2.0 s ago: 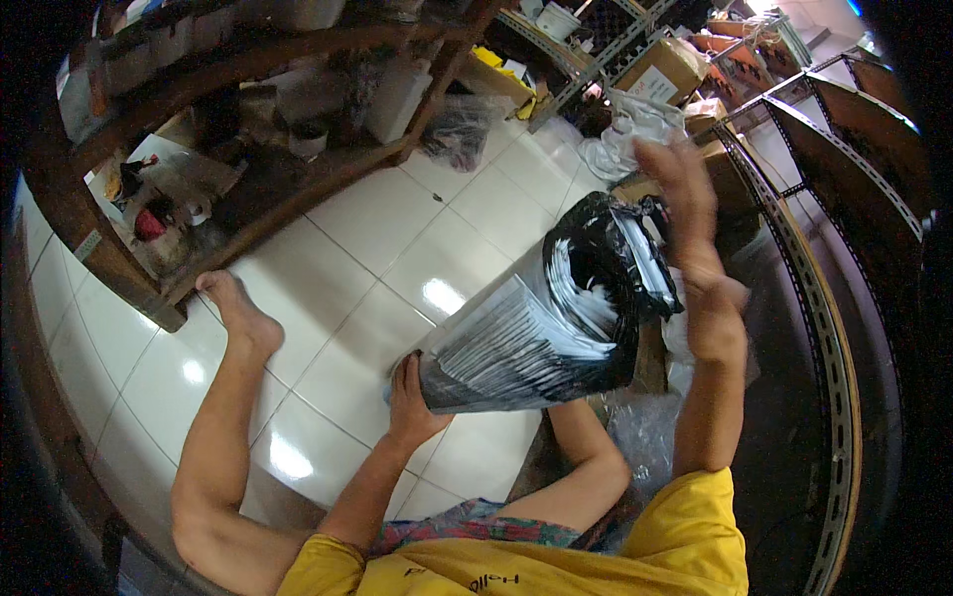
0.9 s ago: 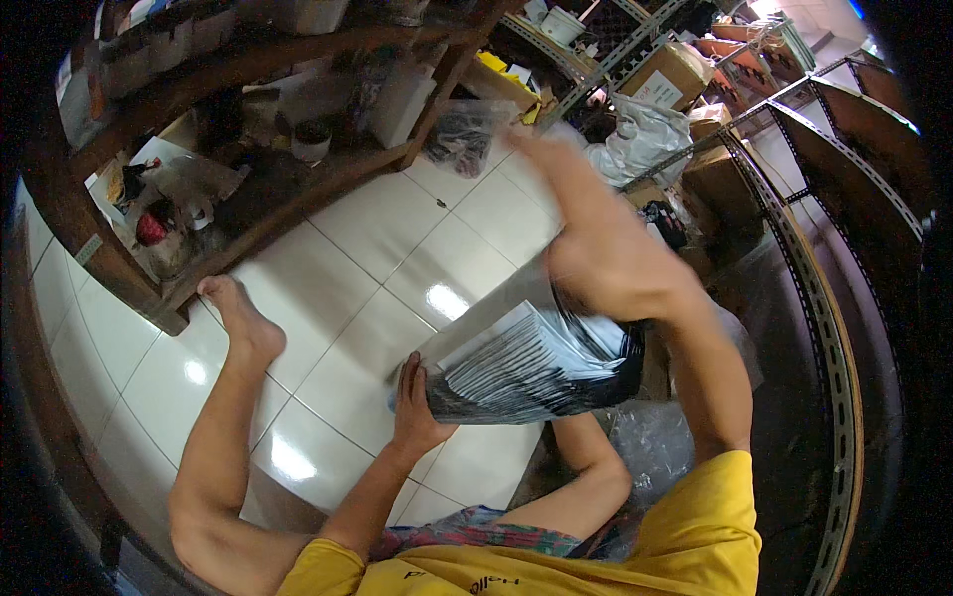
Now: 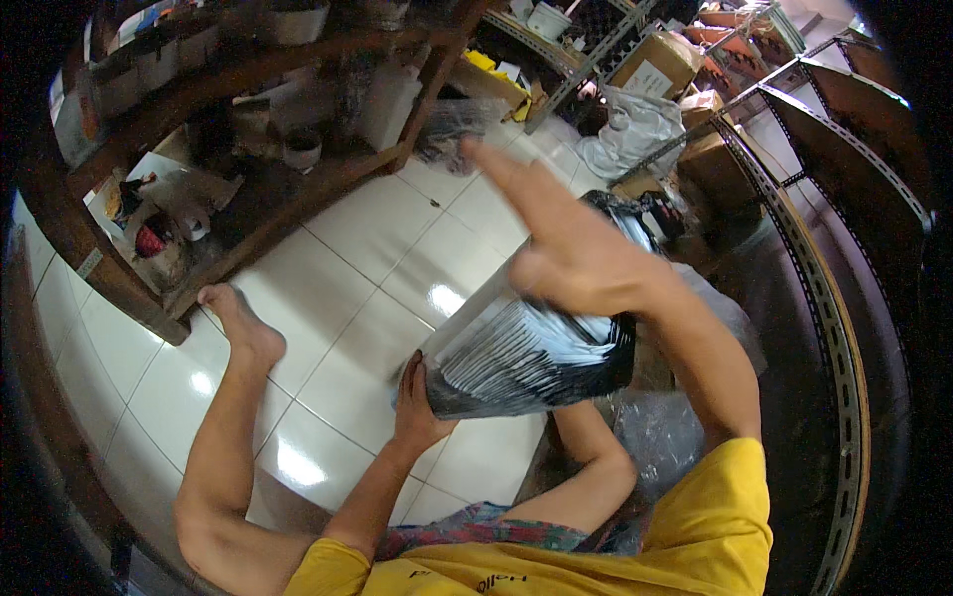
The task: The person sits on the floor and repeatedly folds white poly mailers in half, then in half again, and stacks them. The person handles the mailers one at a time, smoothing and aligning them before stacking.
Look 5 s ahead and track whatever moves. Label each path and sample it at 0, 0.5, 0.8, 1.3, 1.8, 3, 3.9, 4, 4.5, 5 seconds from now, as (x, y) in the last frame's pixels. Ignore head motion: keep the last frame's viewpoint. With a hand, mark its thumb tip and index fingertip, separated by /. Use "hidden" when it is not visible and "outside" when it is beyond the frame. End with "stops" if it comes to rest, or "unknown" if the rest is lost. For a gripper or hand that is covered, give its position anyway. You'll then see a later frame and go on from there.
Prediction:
stack of white poly mailers with black flaps: (514, 340) (523, 333) (512, 332) (500, 349) (488, 330) (417, 368) (392, 369) (384, 371) (388, 369) (403, 362)
left hand: (459, 407)/(420, 360) (461, 405)/(418, 361) (463, 404)/(417, 356) (448, 412)/(412, 365) (442, 411)/(414, 363) (439, 407)/(420, 372) (343, 383)/(320, 339) (320, 366)/(294, 331) (316, 375)/(301, 358) (335, 367)/(310, 353)
right hand: (500, 279)/(481, 144) (596, 305)/(583, 173) (563, 353)/(555, 194) (525, 277)/(524, 147) (691, 292)/(652, 200) (439, 377)/(433, 375) (432, 399)/(437, 391) (433, 399)/(438, 390) (454, 387)/(457, 377) (473, 356)/(477, 352)

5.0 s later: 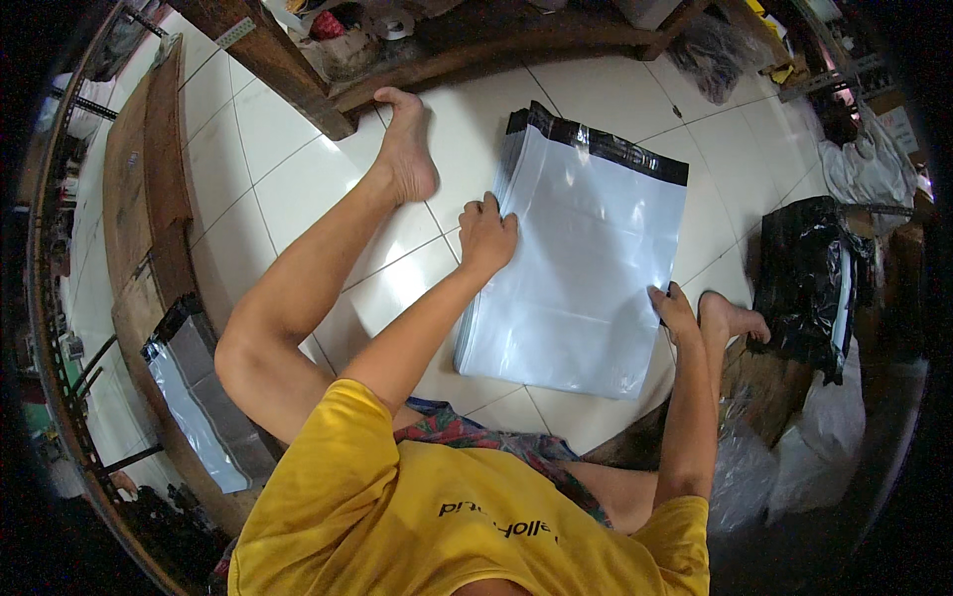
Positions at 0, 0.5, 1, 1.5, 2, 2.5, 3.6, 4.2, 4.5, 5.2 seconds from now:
left hand: (506, 223)/(485, 197) (510, 207)/(495, 181) (510, 193)/(497, 171) (502, 221)/(486, 220) (500, 225)/(487, 224) (509, 215)/(491, 208) (478, 327)/(461, 307) (505, 383)/(514, 388) (508, 386)/(516, 392) (478, 342)/(466, 325)
right hand: (647, 287)/(652, 285) (657, 283)/(662, 270) (656, 286)/(665, 270) (654, 288)/(654, 292) (652, 284)/(650, 288) (655, 270)/(651, 273) (640, 325)/(649, 326) (583, 139)/(576, 124) (586, 141)/(586, 138) (668, 225)/(678, 223)

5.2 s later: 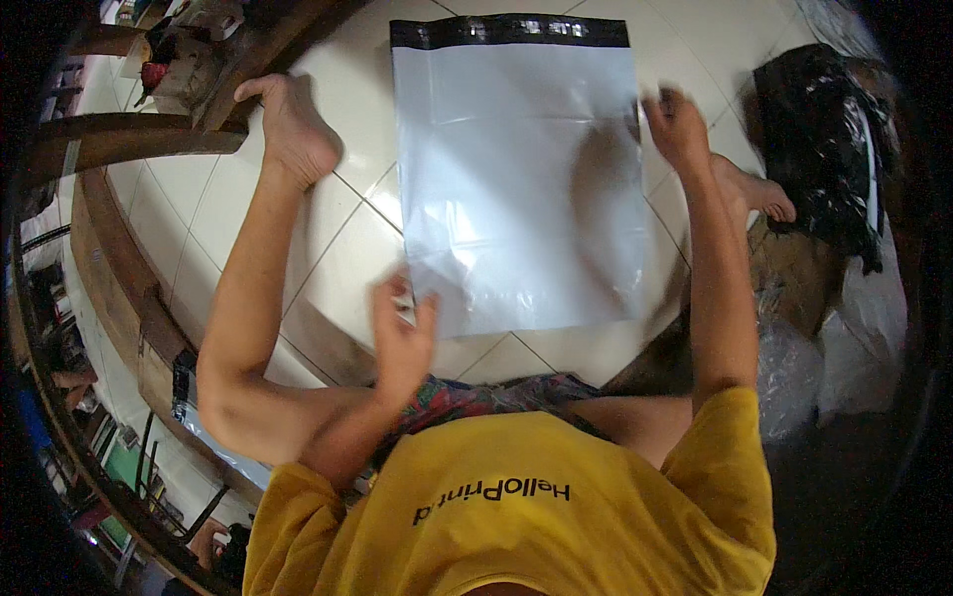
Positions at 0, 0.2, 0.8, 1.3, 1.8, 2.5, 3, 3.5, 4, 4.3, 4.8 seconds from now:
left hand: (438, 303)/(423, 286) (414, 259)/(398, 245) (452, 301)/(405, 244) (438, 325)/(430, 273) (438, 325)/(428, 283) (434, 293)/(406, 265) (438, 287)/(417, 266) (493, 332)/(506, 277) (487, 326)/(494, 282) (483, 333)/(496, 281) (473, 330)/(481, 272)
right hand: (633, 99)/(648, 93) (626, 216)/(639, 216) (606, 302)/(629, 245) (604, 307)/(616, 279) (604, 306)/(614, 277) (613, 272)/(635, 255) (605, 273)/(625, 254) (546, 285)/(552, 246) (454, 293)/(466, 241) (485, 292)/(504, 239) (581, 279)/(616, 237)

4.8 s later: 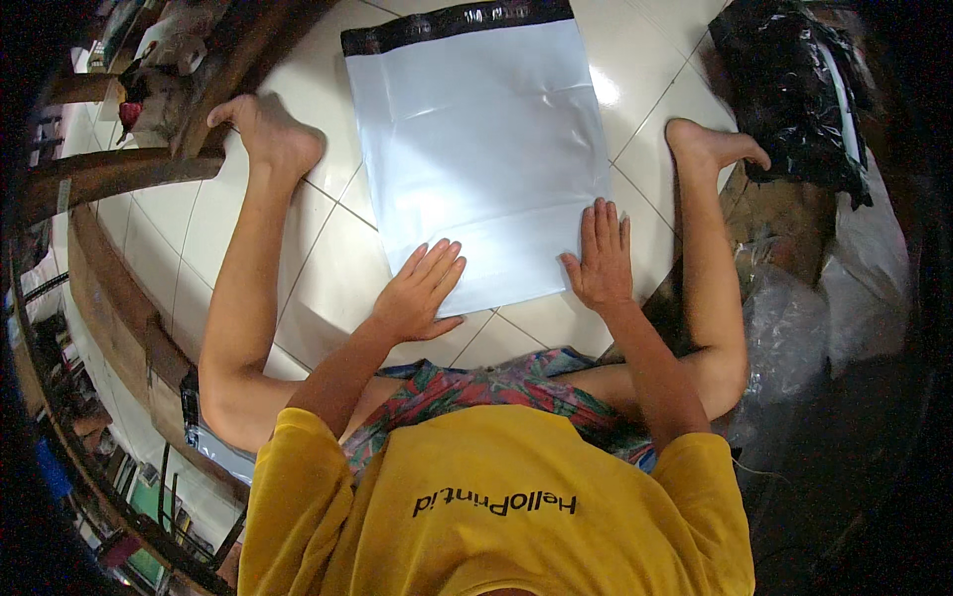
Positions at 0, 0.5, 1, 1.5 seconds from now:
left hand: (461, 317)/(462, 258) (460, 318)/(462, 259) (588, 236)/(613, 206) (596, 98)/(609, 69)
right hand: (563, 254)/(592, 208) (514, 244)/(552, 194) (503, 267)/(528, 212) (500, 269)/(530, 215)

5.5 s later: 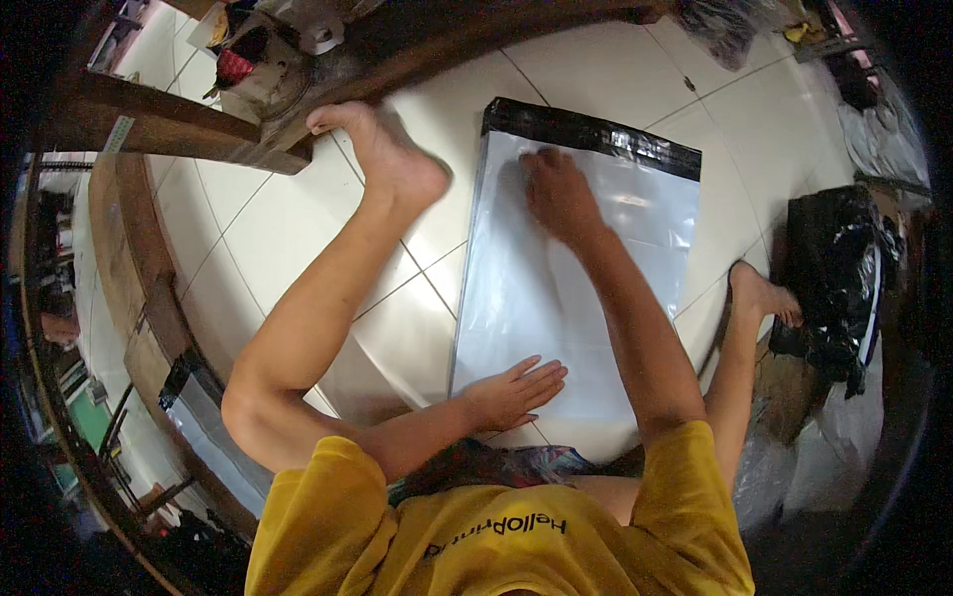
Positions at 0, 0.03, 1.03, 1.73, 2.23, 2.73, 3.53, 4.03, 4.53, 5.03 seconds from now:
left hand: (533, 416)/(557, 382) (534, 415)/(558, 381) (532, 414)/(552, 380) (535, 430)/(559, 373) (557, 412)/(573, 374) (586, 413)/(604, 386) (591, 413)/(616, 386) (588, 417)/(614, 392) (592, 378)/(611, 338) (484, 257)/(457, 242)
right hand: (535, 187)/(531, 164) (536, 210)/(532, 186) (547, 343)/(544, 320) (608, 217)/(602, 191) (611, 309)/(602, 282) (600, 341)/(593, 313) (618, 282)/(622, 251) (649, 199)/(651, 178) (649, 337)/(662, 324) (645, 318)/(654, 315)

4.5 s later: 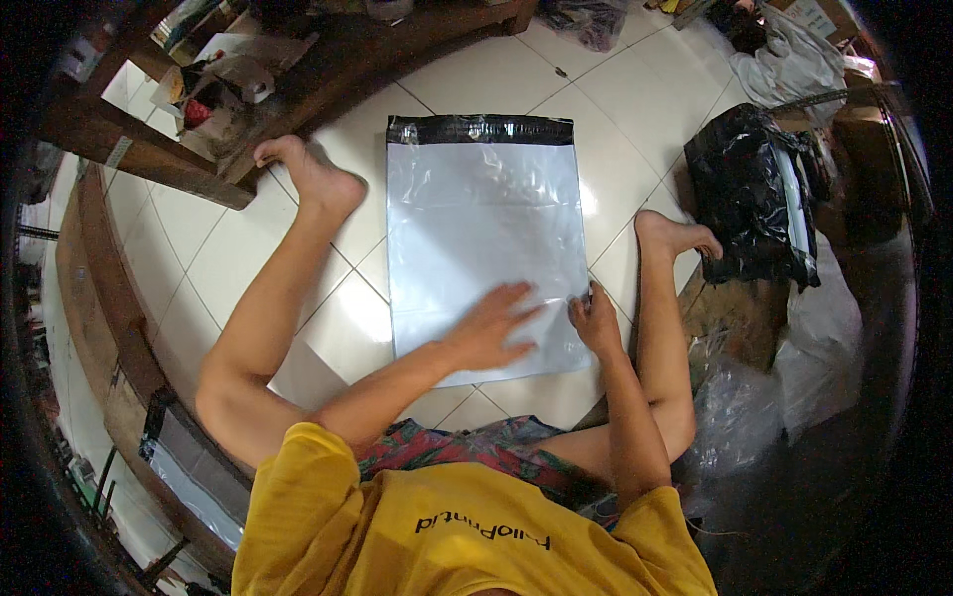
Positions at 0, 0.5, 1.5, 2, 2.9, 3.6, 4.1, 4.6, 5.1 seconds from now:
stack of white poly mailers with black flaps: (487, 247) (487, 247) (485, 250) (473, 249) (461, 248) (425, 260) (441, 249) (509, 204) (478, 178)
left hand: (525, 340)/(531, 299) (407, 261)/(383, 254) (408, 253)/(387, 245) (403, 254)/(391, 245) (421, 240)/(420, 233) (418, 239)/(426, 249) (427, 236)/(413, 257) (465, 298)/(410, 225) (445, 287)/(415, 202)
right hand: (575, 299)/(585, 286) (570, 287)/(579, 284) (563, 276)/(574, 261) (549, 282)/(554, 269) (513, 278)/(532, 230) (422, 311)/(432, 255) (447, 244)/(474, 231) (490, 268)/(525, 197) (409, 297)/(545, 199)

